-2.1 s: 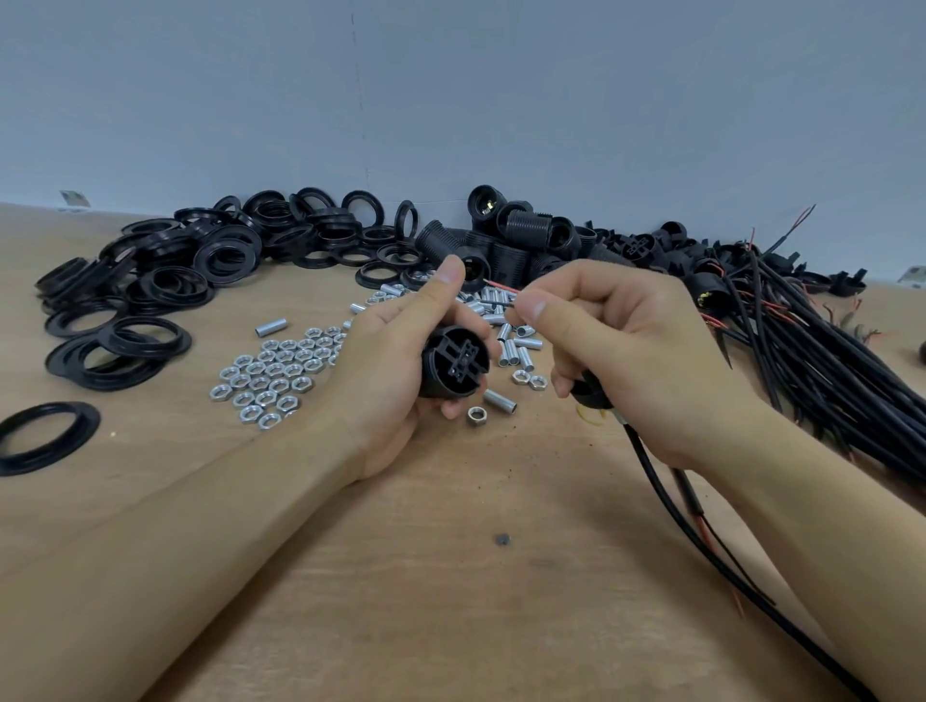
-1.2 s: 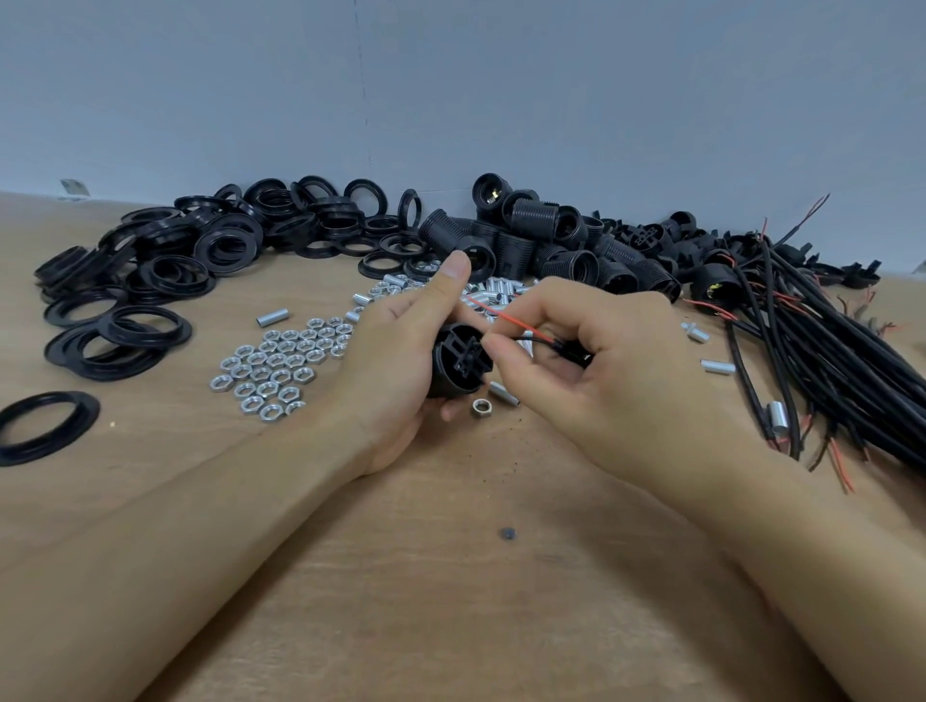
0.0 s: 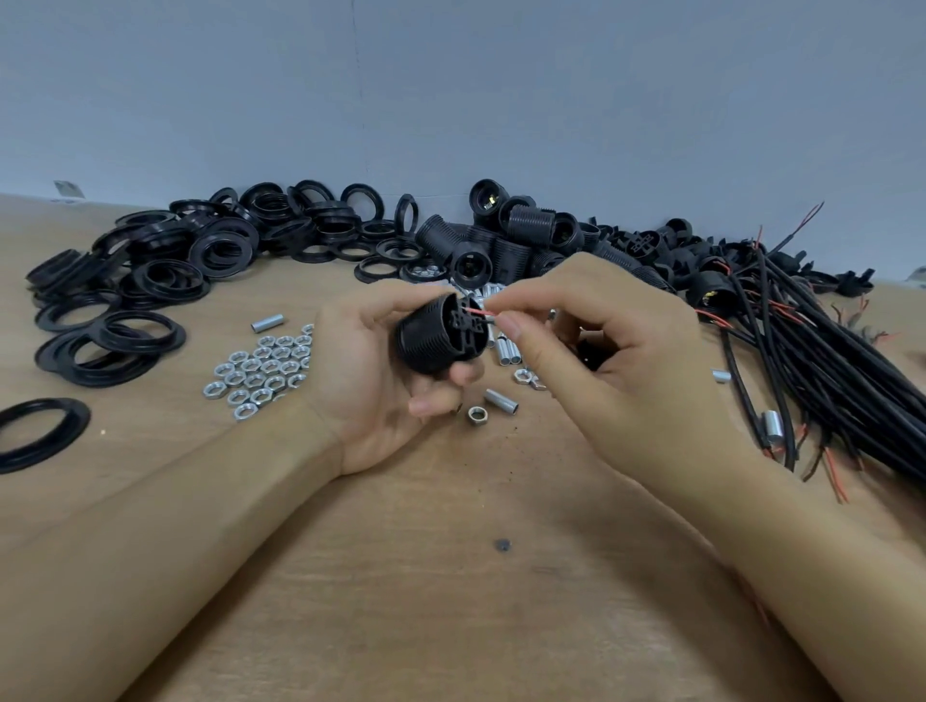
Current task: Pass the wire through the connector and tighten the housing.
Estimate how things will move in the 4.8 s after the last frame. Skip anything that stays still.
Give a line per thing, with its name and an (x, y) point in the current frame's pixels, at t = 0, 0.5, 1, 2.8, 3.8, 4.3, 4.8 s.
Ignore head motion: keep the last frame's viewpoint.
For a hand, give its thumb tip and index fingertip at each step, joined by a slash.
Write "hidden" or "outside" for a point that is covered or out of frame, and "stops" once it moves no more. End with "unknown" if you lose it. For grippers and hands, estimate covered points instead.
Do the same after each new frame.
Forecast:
black threaded socket housing: (441, 333) (446, 336) (457, 346) (455, 341) (451, 328) (459, 347) (456, 368)
black socket cap with metal fitting: (595, 349) (578, 360) (575, 363) (600, 408) (554, 310) (515, 346) (507, 363)
black cable with red and black leads: (485, 313) (549, 350) (547, 351) (665, 513) (591, 341) (491, 350) (487, 366)
left hand: (449, 299)/(475, 324) (461, 280)/(457, 331) (466, 284)/(465, 333) (452, 287)/(449, 331) (444, 269)/(461, 302) (446, 269)/(455, 287) (438, 297)/(471, 321)
right hand: (512, 313)/(493, 307) (496, 327)/(492, 333) (482, 343)/(482, 345) (528, 467)/(518, 384) (503, 359)/(513, 268) (466, 392)/(465, 298) (490, 391)/(470, 343)

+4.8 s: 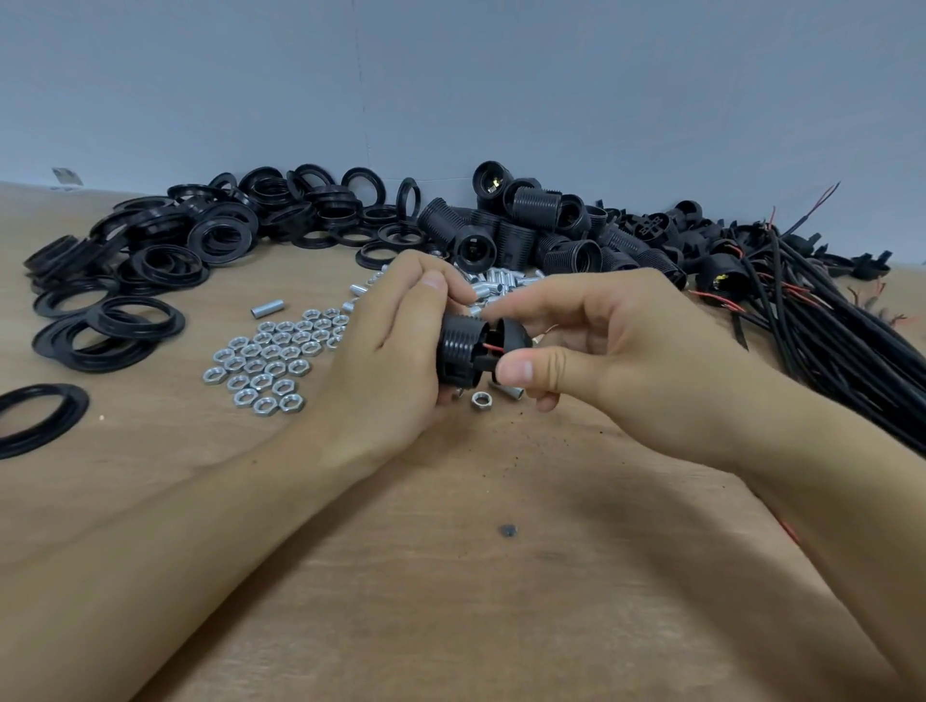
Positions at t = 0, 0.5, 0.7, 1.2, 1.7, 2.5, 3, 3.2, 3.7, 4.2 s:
black threaded socket housing: (460, 350) (451, 354) (452, 349) (439, 353) (463, 311) (462, 289) (634, 165) (615, 184) (567, 217) (560, 232)
black socket cap with metal fitting: (512, 344) (493, 349) (487, 350) (478, 350) (503, 314) (508, 303) (677, 201) (656, 218) (607, 246) (601, 254)
black cable with red and black leads: (492, 347) (847, 457) (841, 465) (857, 480) (851, 456) (925, 484) (905, 474) (898, 470) (882, 462) (899, 464)
left hand: (441, 277)/(475, 302) (419, 295)/(455, 282) (422, 294)/(452, 260) (429, 288)/(487, 274) (462, 257)/(480, 280) (458, 281)/(464, 241) (434, 308)/(424, 285) (438, 338)/(426, 268) (382, 262)/(383, 260) (364, 237)/(358, 252)
right hand: (495, 373)/(474, 324) (470, 384)/(473, 312) (455, 381)/(471, 314) (446, 384)/(455, 297) (481, 338)/(481, 277) (494, 325)/(499, 294) (619, 202)/(642, 150) (607, 213)/(631, 165) (566, 249)/(589, 194) (554, 260)/(577, 204)

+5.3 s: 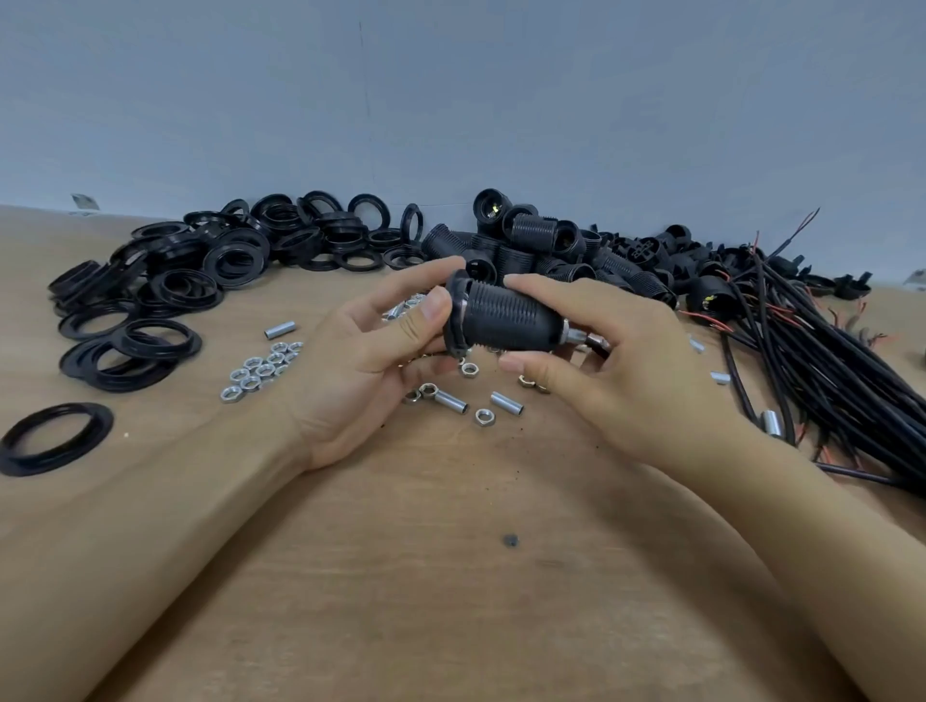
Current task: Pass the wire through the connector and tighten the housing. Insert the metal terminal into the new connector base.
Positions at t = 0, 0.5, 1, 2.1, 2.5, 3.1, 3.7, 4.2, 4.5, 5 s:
black threaded socket housing: (495, 316) (503, 356) (500, 358) (516, 338) (568, 263) hidden hidden hidden (879, 307) (879, 307)
black socket cap with metal fitting: (544, 327) (546, 362) (537, 369) (551, 344) (605, 278) hidden hidden hidden (868, 333) (868, 333)
black cable with red and black leads: (861, 475) (878, 484) (871, 489) (865, 481) (889, 483) hidden hidden hidden (873, 421) (873, 421)
black plastic shade ring: (456, 314) (469, 353) (469, 349) (487, 334) (546, 255) hidden hidden hidden (875, 297) (875, 297)
bundle of black cables: (828, 369) (828, 369) (828, 369) (828, 369) (828, 369) (828, 369) (828, 369) (828, 369) (828, 369) (812, 415)
left hand: (444, 301)/(467, 272) (458, 299)/(479, 323) (470, 349)/(476, 287) (321, 222)/(440, 259) (460, 345)/(470, 327) unknown
right hand: (505, 358)/(503, 278) (521, 361)/(501, 299) (506, 373)/(506, 301) (516, 355)/(508, 305) (553, 290)/(572, 238) unknown

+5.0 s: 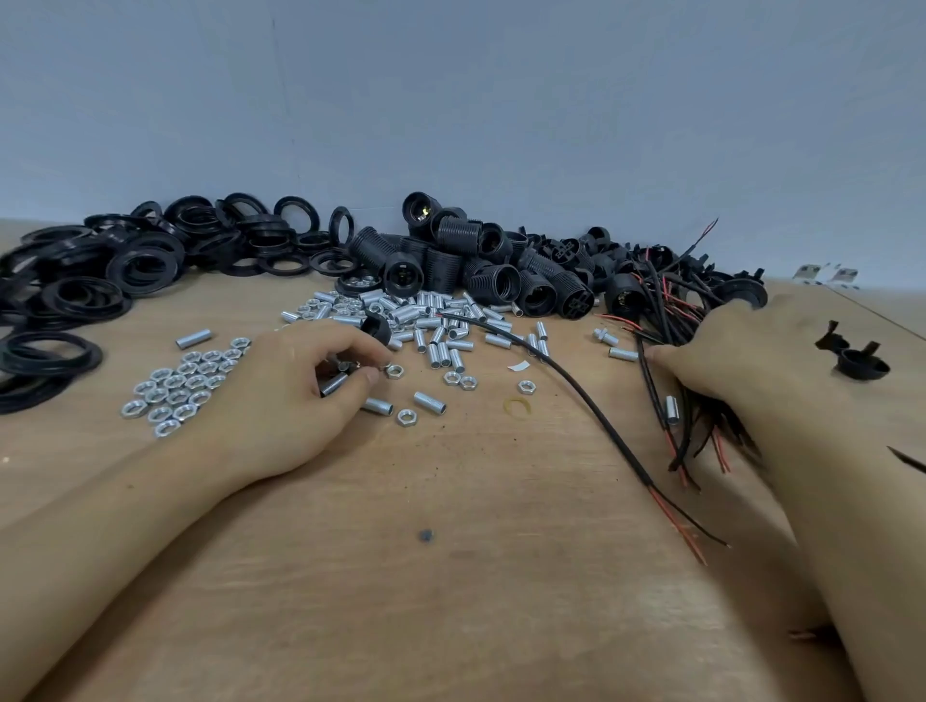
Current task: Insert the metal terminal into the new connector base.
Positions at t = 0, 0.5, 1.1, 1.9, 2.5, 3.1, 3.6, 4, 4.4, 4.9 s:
threaded metal tube: (428, 402) (428, 402) (428, 402) (428, 402) (428, 402) (428, 402) (454, 376) (449, 382) (444, 380) (431, 361)
silver hex nut: (407, 417) (407, 417) (407, 417) (407, 417) (407, 417) (407, 417) (407, 417) (407, 417) (407, 395) (409, 366)
left hand: (371, 373)/(395, 361) (372, 371)/(396, 362) (377, 372)/(397, 362) (346, 371)/(386, 351) (365, 374)/(381, 368) (368, 374)/(387, 366) (386, 393)/(397, 380) (385, 399)/(396, 384) (422, 423)/(437, 401) (405, 386)/(411, 359)
right hand: (647, 345)/(744, 321) (666, 346)/(708, 334) (610, 336)/(635, 344) (534, 339)/(538, 329) (477, 384)/(452, 389) (452, 372)/(450, 358) (462, 381)/(452, 374) (448, 378)/(448, 375) (450, 383)/(441, 370) (440, 370)/(434, 356)

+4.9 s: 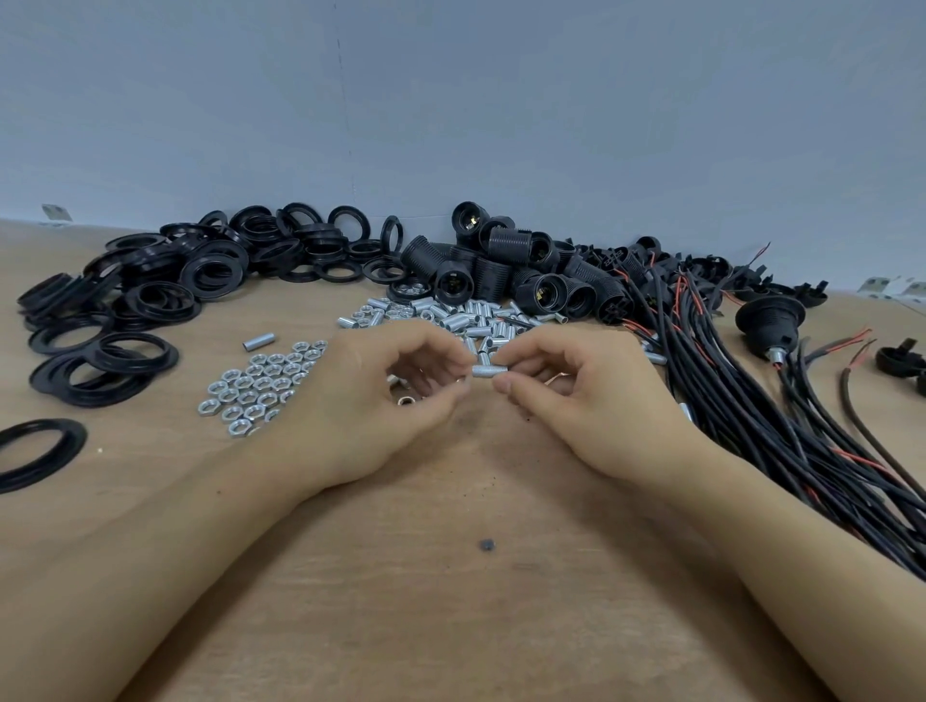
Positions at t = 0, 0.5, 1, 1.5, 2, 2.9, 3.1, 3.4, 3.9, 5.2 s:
threaded metal tube: (489, 371) (484, 361) (482, 360) (479, 359) (494, 348) (492, 361) (518, 360) (517, 366) (508, 378) hidden
silver hex nut: (467, 375) (462, 361) (466, 357) (468, 358) (487, 347) (490, 362) (515, 360) (515, 366) (506, 378) hidden
left hand: (463, 395)/(471, 369) (462, 366)/(465, 347) (468, 377)/(474, 344) (449, 363)/(463, 309) (432, 342)/(449, 277) (472, 401)/(480, 301) (448, 356)/(464, 302) (567, 251)/(576, 250) (616, 309)/(628, 291) unknown
right hand: (497, 380)/(491, 365) (496, 371)/(484, 358) (494, 370)/(488, 359) (493, 365)/(492, 374) (508, 351)/(500, 359) (506, 359)/(502, 368) (523, 353)/(520, 362) (523, 362)/(522, 373) (518, 372)/(517, 380) unknown

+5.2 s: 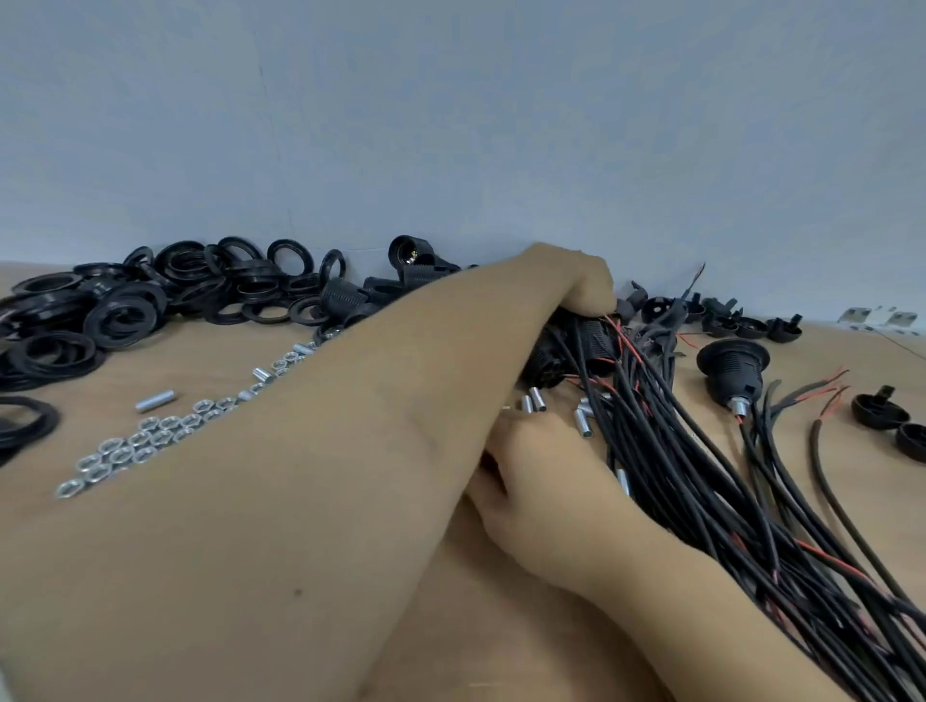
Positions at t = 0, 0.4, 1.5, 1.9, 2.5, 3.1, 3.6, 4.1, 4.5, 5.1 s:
threaded metal tube: hidden (447, 461) (572, 432) (583, 421) (599, 405) (515, 375) (425, 386) (416, 406) (409, 418) (422, 413)
silver hex nut: hidden (445, 461) (570, 432) hidden hidden (515, 375) (428, 386) (412, 406) (403, 419) (415, 414)
black pronged connector base cap: hidden hidden hidden hidden (483, 265) (376, 400) (391, 402) (384, 401) (376, 405) (385, 414)
bundle of black cables: (694, 470) (694, 470) (766, 487) (793, 490) (814, 518) (725, 533) stops

